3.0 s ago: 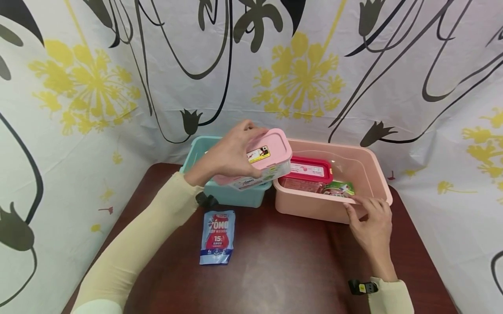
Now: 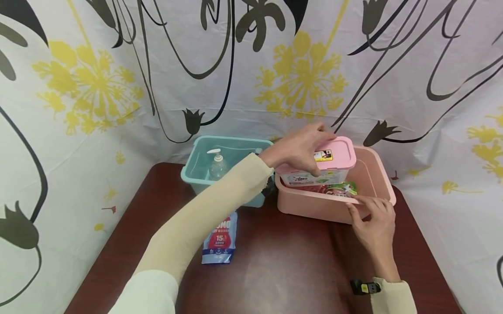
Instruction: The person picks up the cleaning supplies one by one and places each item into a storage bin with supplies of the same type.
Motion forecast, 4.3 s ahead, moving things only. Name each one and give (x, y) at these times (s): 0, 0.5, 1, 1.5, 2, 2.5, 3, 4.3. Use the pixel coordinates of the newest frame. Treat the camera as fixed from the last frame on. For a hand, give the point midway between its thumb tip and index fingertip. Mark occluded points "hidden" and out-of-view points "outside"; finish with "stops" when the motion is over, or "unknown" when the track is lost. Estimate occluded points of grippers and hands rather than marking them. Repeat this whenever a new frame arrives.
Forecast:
clear plastic box with pink lid: (317, 162) (319, 168) (317, 171) (317, 174) (317, 175) (311, 186) stops
left hand: (333, 155) (335, 162) (333, 167) (331, 172) (330, 172) (336, 168) (335, 169) (311, 176)

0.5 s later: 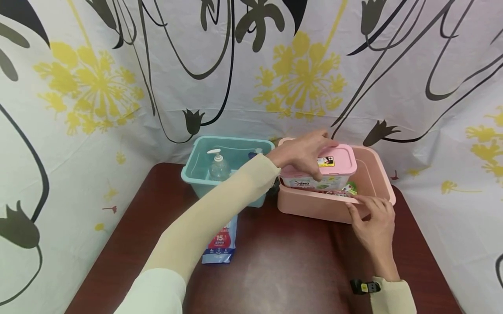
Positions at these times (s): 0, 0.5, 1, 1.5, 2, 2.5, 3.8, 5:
clear plastic box with pink lid: (318, 167) (317, 171) (316, 173) (316, 175) (310, 186) stops
left hand: (335, 162) (332, 167) (331, 171) (329, 172) (335, 168) (334, 168) (310, 176) (275, 193)

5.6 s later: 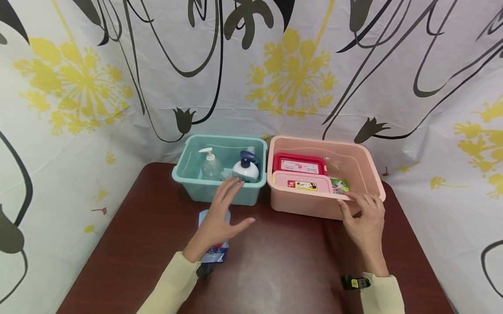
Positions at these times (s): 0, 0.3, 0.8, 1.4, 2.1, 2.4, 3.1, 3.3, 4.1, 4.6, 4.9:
blue OMO detergent pouch: (214, 237) (214, 237) (214, 237) (214, 237) (213, 234) (213, 234) (213, 234) (212, 233) (214, 231) (219, 229) (220, 227)
left hand: (253, 201) (244, 208) (228, 212) (217, 218) (210, 223) (210, 223) (211, 225) (213, 224) (217, 221) (220, 218) (223, 217)

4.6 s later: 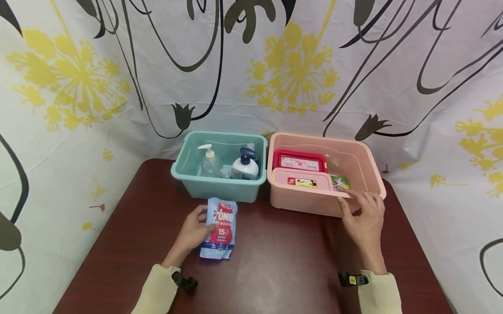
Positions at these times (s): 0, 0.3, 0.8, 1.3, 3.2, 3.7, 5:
blue OMO detergent pouch: (219, 229) (221, 227) (225, 224) (229, 221) (249, 197) (258, 191) (277, 170)
left hand: (220, 216) (222, 215) (226, 211) (229, 208) (249, 183) (255, 174) (273, 149)

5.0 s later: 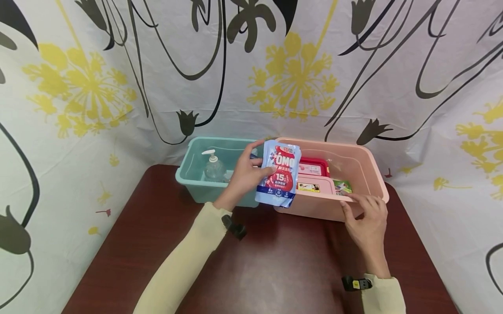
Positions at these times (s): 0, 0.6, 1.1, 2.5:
blue OMO detergent pouch: (279, 174) (286, 165) (291, 158) (292, 172)
left hand: (275, 153) (282, 145) (288, 139) (295, 140)

